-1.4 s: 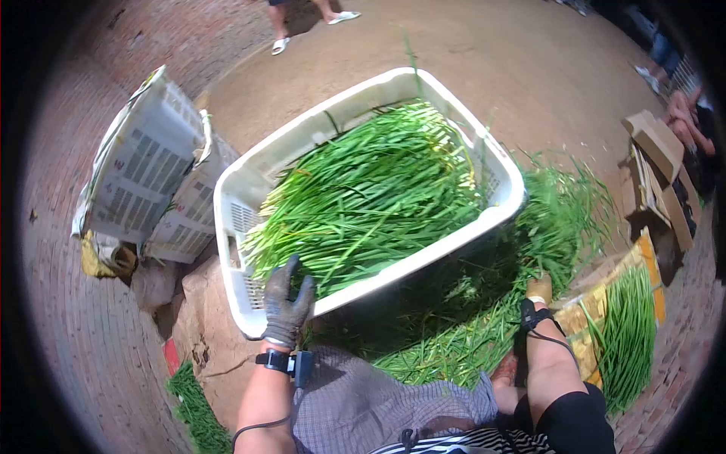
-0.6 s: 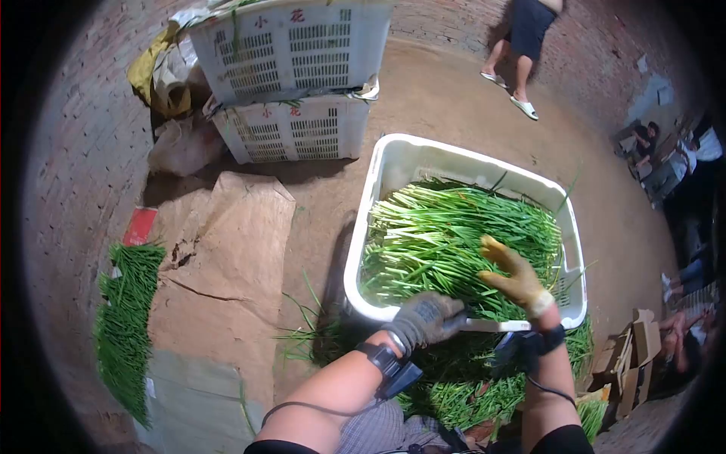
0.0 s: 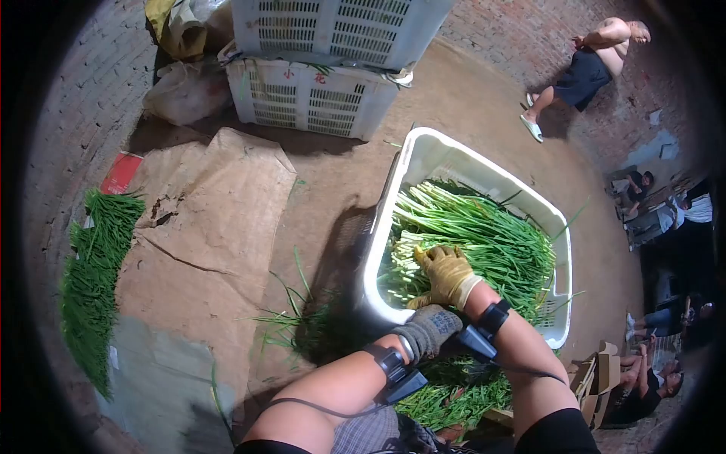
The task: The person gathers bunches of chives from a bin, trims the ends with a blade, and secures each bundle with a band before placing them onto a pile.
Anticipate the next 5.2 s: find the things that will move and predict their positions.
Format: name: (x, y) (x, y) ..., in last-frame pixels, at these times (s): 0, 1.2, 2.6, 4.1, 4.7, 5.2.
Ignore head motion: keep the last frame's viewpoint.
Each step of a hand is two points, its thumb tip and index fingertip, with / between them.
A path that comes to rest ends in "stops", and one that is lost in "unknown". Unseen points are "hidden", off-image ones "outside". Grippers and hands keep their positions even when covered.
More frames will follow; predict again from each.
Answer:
bunch of green chives: hidden hidden (479, 213) (601, 275) (526, 423) (501, 407)
left hand: (450, 345)/(455, 334) (431, 306)/(435, 281) (432, 298)/(427, 262) (443, 282)/(434, 261) (546, 415)/(553, 384) (511, 400)/(531, 363)
right hand: (416, 311)/(421, 250) (407, 276)/(413, 245) (416, 208)/(436, 171) (651, 274)/(664, 265) (562, 386)/(578, 351) (513, 398)/(513, 372)

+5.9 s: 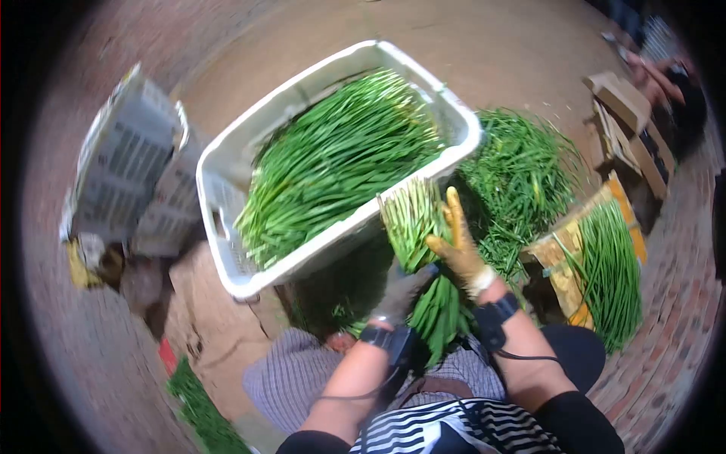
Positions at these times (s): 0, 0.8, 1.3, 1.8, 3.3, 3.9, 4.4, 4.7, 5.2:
bunch of green chives: (424, 261) (448, 307) (401, 270) (394, 273) (468, 266) (419, 303) (347, 299) (326, 289) (333, 290)
steel cleaver with reddish handle: hidden hidden (454, 229) (489, 219) hidden hidden (426, 259) stops
left hand: (434, 266)/(425, 241) (424, 273)/(436, 268) (391, 278)/(386, 268) (402, 284)/(396, 268) (386, 272)/(401, 278) (418, 339)/(427, 307) (373, 317)/(372, 304) (369, 309)/(367, 295) (318, 303)/(323, 292)
right hand: (429, 240)/(449, 193) (429, 297)/(443, 273) (455, 264)/(460, 263) (481, 252)/(487, 249) (466, 259)/(469, 216) (452, 322)/(490, 228) (379, 304)/(389, 262) (442, 305)/(446, 237) (481, 266)/(489, 219)

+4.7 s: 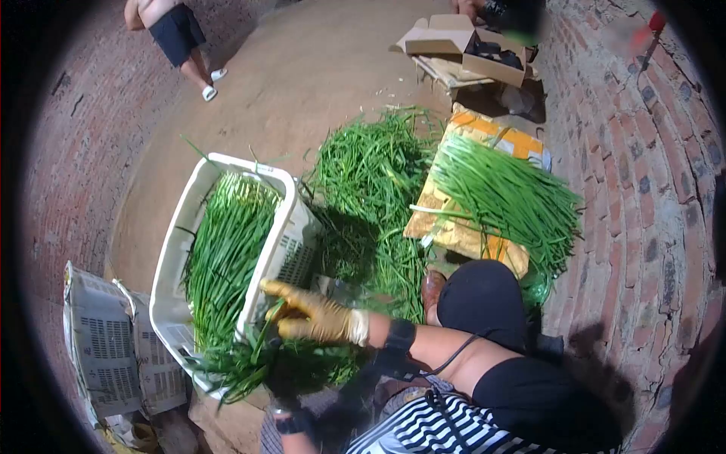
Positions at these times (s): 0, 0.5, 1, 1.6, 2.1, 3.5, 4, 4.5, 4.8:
bunch of green chives: (272, 361) (271, 360) (232, 423) (228, 446) (237, 437) (255, 434) (251, 432) (254, 440) (252, 430)
left hand: (312, 358)/(306, 349) (267, 374)/(266, 364) (181, 453)/(178, 424) outside outside outside outside outside outside
right hand: (285, 335)/(268, 289) (314, 290)/(308, 251) (319, 390)/(293, 366) (313, 399)/(318, 404) (305, 391)/(302, 389) (308, 393)/(297, 391) (322, 374)/(319, 375) (315, 407)/(305, 411) (335, 316)/(320, 325)

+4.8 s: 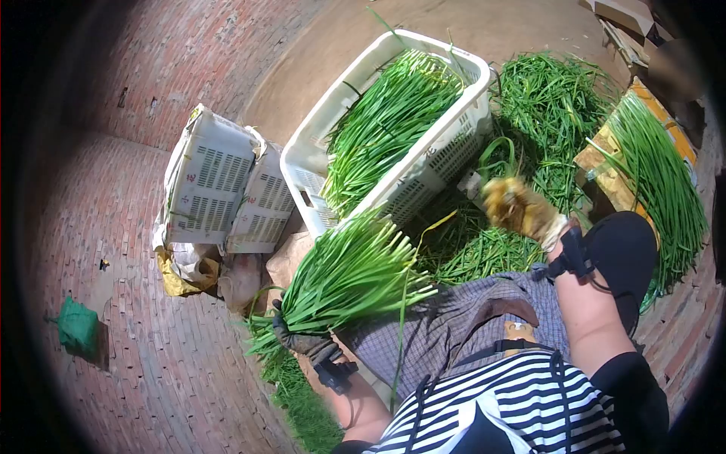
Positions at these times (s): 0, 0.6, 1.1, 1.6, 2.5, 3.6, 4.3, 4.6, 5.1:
bunch of green chives: (343, 281) (349, 283) (350, 282) (355, 286) (363, 286) (364, 290) (370, 290) (365, 294) (358, 289)
left hand: (275, 321)/(273, 302) (278, 316)/(276, 298) (280, 321)/(278, 302) (285, 320)/(284, 299) (287, 314)/(288, 293) (288, 319)/(290, 298) (292, 316)/(294, 295) (286, 318)/(288, 299) (285, 323)/(287, 305)
right hand: (513, 182)/(490, 188) (410, 269)/(411, 278) (442, 255)/(436, 250) (452, 245)/(453, 247) (427, 257)/(432, 253) (467, 228)/(461, 220) (429, 262)/(428, 249) (443, 241)/(433, 230) (429, 284)/(421, 271)

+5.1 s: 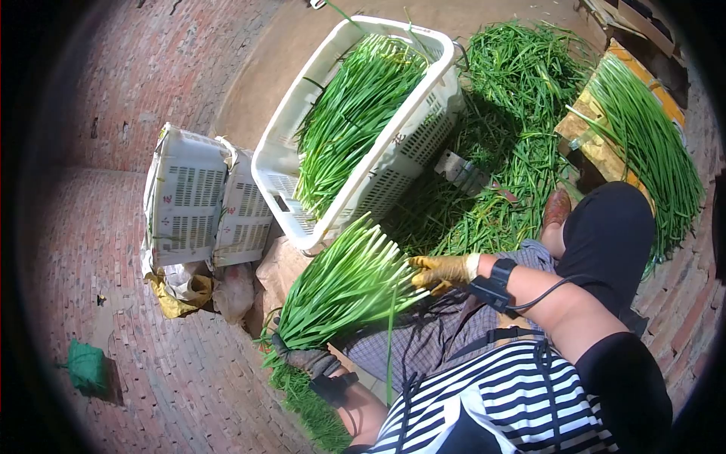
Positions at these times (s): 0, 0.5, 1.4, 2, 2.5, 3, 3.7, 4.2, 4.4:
bunch of green chives: (340, 293) (342, 293) (325, 288) (381, 311) (378, 317) (381, 313) (378, 315) (376, 317) (375, 321)
left hand: (274, 336)/(273, 318) (275, 334)/(275, 314) (258, 312)/(260, 289) (381, 390)/(397, 382) (377, 406)/(383, 399) (379, 402)/(386, 390) unknown
right hand: (412, 281)/(404, 266) (442, 242)/(440, 241) (458, 255)/(454, 245) (460, 203)/(456, 206) (442, 240)/(433, 235) (465, 203)/(460, 200) unknown

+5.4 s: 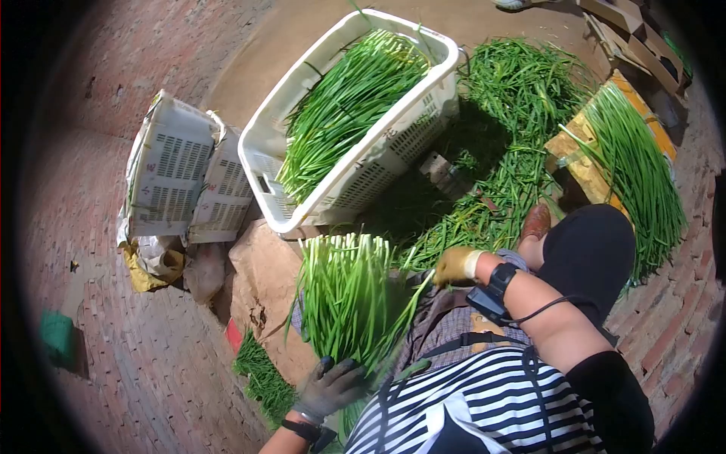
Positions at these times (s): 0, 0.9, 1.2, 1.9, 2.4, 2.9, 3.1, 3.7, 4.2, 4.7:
bunch of green chives: (352, 312) (348, 308) (350, 310) (350, 307) (346, 305) (349, 303) (346, 307) (348, 303) (355, 304) (364, 292)
left hand: (353, 392)/(360, 390) (354, 390)/(359, 388) (357, 391)/(359, 388) (352, 386)/(353, 386) (352, 386)/(357, 381) (352, 385)/(355, 382) (351, 385)/(355, 383) (351, 386)/(358, 382) (349, 385)/(371, 375) (356, 384)/(367, 378)
right hand: (435, 281)/(442, 276) (381, 257)/(380, 239) (415, 194)/(417, 184) (368, 233)/(370, 225) (396, 230)/(396, 236) (377, 265)/(379, 259) (391, 250)/(391, 248) (372, 218)/(367, 206) (334, 222)/(332, 217) (336, 200)/(340, 190)

